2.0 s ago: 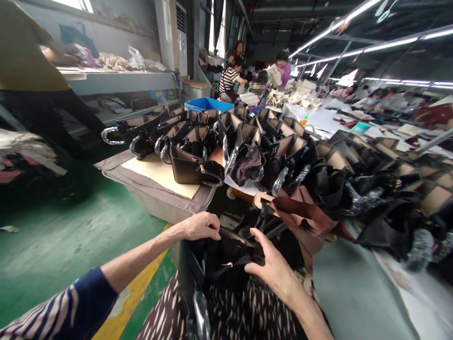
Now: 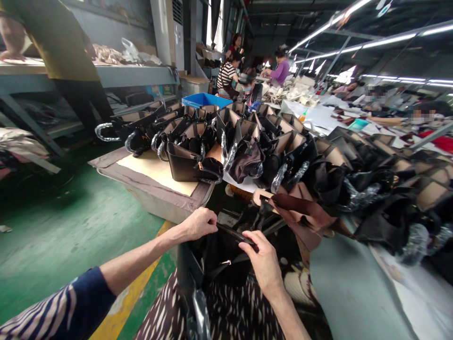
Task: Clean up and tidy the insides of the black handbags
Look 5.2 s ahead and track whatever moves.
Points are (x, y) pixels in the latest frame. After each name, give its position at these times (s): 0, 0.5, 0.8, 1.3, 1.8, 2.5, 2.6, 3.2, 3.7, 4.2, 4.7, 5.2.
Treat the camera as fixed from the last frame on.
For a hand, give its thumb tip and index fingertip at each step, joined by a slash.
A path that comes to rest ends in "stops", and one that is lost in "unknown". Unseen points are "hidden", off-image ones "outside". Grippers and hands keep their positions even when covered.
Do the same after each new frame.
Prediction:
black handbag with plastic-wrapped handles: (214, 262) (213, 259) (214, 260) (214, 267) (215, 265) (215, 266) (215, 267) (212, 264) (212, 263) (222, 272) (227, 272) (227, 270)
left hand: (215, 229)/(212, 232) (215, 229)/(212, 231) (212, 229)/(212, 233) (225, 237)/(231, 237) (225, 235)/(238, 235) (232, 238)/(240, 236) (231, 238)/(239, 237) (228, 234)/(233, 234) (222, 231)/(222, 230) (223, 232)/(222, 230) (230, 233)/(226, 232) (230, 233)/(227, 232)
right hand: (242, 243)/(241, 237) (243, 242)/(238, 236) (246, 241)/(245, 239) (245, 240)/(246, 239) (245, 235)/(246, 235) (243, 238)/(242, 232) (242, 238)/(239, 231) (236, 236)/(233, 239) (234, 237)/(231, 240) (249, 245)/(247, 251) (255, 248)/(254, 255) (259, 245)/(252, 242)

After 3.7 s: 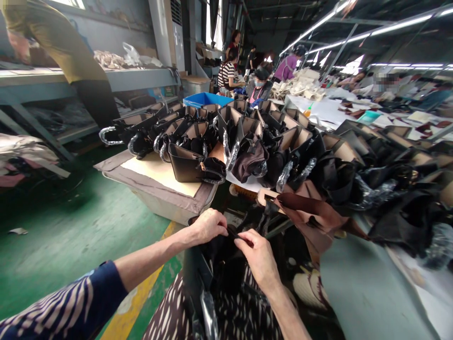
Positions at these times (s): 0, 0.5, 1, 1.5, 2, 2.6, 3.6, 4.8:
black handbag with plastic-wrapped handles: (216, 266) (227, 276) (232, 277) (232, 274) (232, 274) (231, 276) (251, 280) (256, 292)
left hand: (226, 233)/(226, 232) (227, 234)/(226, 232) (234, 235)/(230, 234) (234, 235)/(231, 234) (235, 236)/(232, 235) (231, 237)/(228, 231) (219, 247)/(235, 226) (227, 264)/(235, 261)
right hand: (238, 239)/(236, 242) (254, 248)/(252, 255) (261, 252)/(260, 259) (265, 248)/(258, 245) (250, 244)/(246, 244) (249, 244)/(254, 256) (269, 245)/(271, 254) (281, 253)/(282, 264)

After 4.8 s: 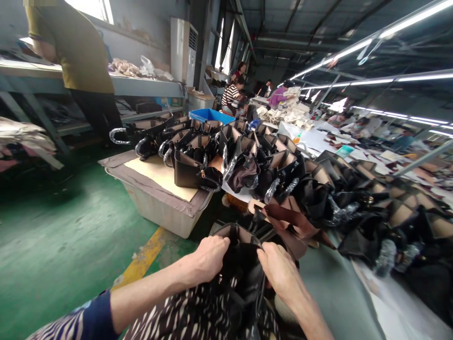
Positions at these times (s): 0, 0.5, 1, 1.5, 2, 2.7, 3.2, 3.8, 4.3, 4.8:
black handbag with plastic-wrapped handles: (239, 281) (245, 281) (234, 278) (222, 286) stops
left hand: (217, 257)/(224, 256) (245, 252)/(243, 248) (240, 239)/(238, 239) (221, 242)/(218, 241) (220, 240)/(217, 239) (222, 238)/(231, 236) (224, 239)/(225, 242) (224, 238)/(231, 239) (223, 240)/(229, 240) (224, 240)/(227, 237)
right hand: (263, 250)/(263, 259) (263, 250)/(261, 260) (260, 250)/(259, 261) (242, 250)/(253, 257) (242, 254)/(252, 262) (246, 255)/(253, 262) (245, 254)/(253, 261) (241, 247)/(245, 262) (236, 241)/(235, 251) (229, 242)/(225, 243)

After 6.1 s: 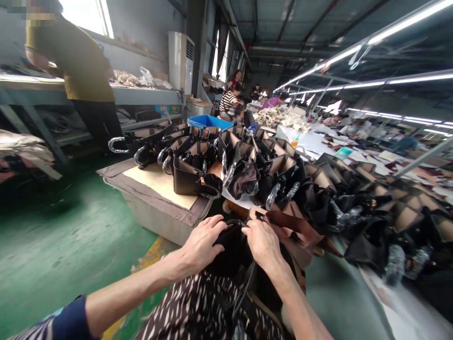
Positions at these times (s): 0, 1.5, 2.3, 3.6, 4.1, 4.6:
black handbag with plastic-wrapped handles: (234, 264) (207, 302) (210, 298) (210, 299) (209, 295) (207, 293)
left hand: (219, 247)/(227, 230) (223, 264)/(227, 264) (225, 262)/(227, 264) (228, 261)/(233, 250) (189, 256)/(199, 239) (187, 252)/(193, 244)
right hand: (246, 229)/(247, 233) (237, 275)/(238, 272) (240, 269)/(242, 271) (236, 268)/(236, 265) (233, 265)/(229, 267) (229, 265)/(228, 272)

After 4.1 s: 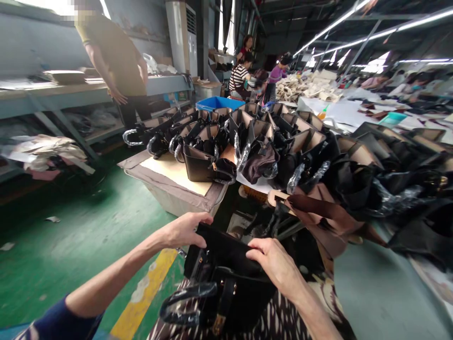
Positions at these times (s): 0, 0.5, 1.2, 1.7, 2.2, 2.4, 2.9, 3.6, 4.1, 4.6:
left hand: (204, 243)/(215, 226) (204, 239)/(209, 230) (202, 235)/(208, 233) (211, 243)/(214, 246) (213, 239)/(205, 250) (215, 240)/(201, 246) (221, 244)/(213, 253) (233, 245)/(220, 249) (238, 251)/(233, 258) (238, 253)/(234, 260)
right hand: (251, 253)/(247, 254) (248, 253)/(247, 259) (243, 253)/(243, 259) (240, 247)/(247, 261) (233, 243)/(246, 256) (235, 246)/(250, 252) (237, 248)/(250, 254) (245, 252)/(256, 260) stops

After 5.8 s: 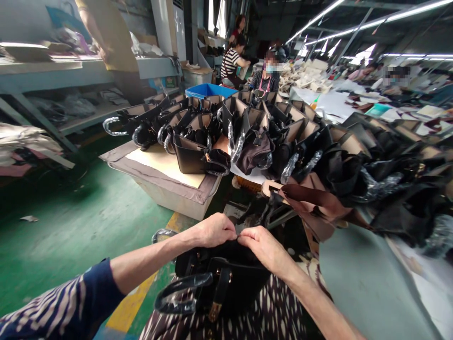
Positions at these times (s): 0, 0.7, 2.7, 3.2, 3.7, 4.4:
black handbag with plastic-wrapped handles: (222, 277) (221, 270) hidden hidden hidden (221, 265)
left hand: (232, 237)/(230, 246) (213, 232)/(215, 234) unknown
right hand: (240, 240)/(249, 251) (238, 243)/(249, 251) (276, 210)/(261, 211) (312, 206)/(300, 188) (273, 233)/(262, 231) (283, 220)/(268, 222)

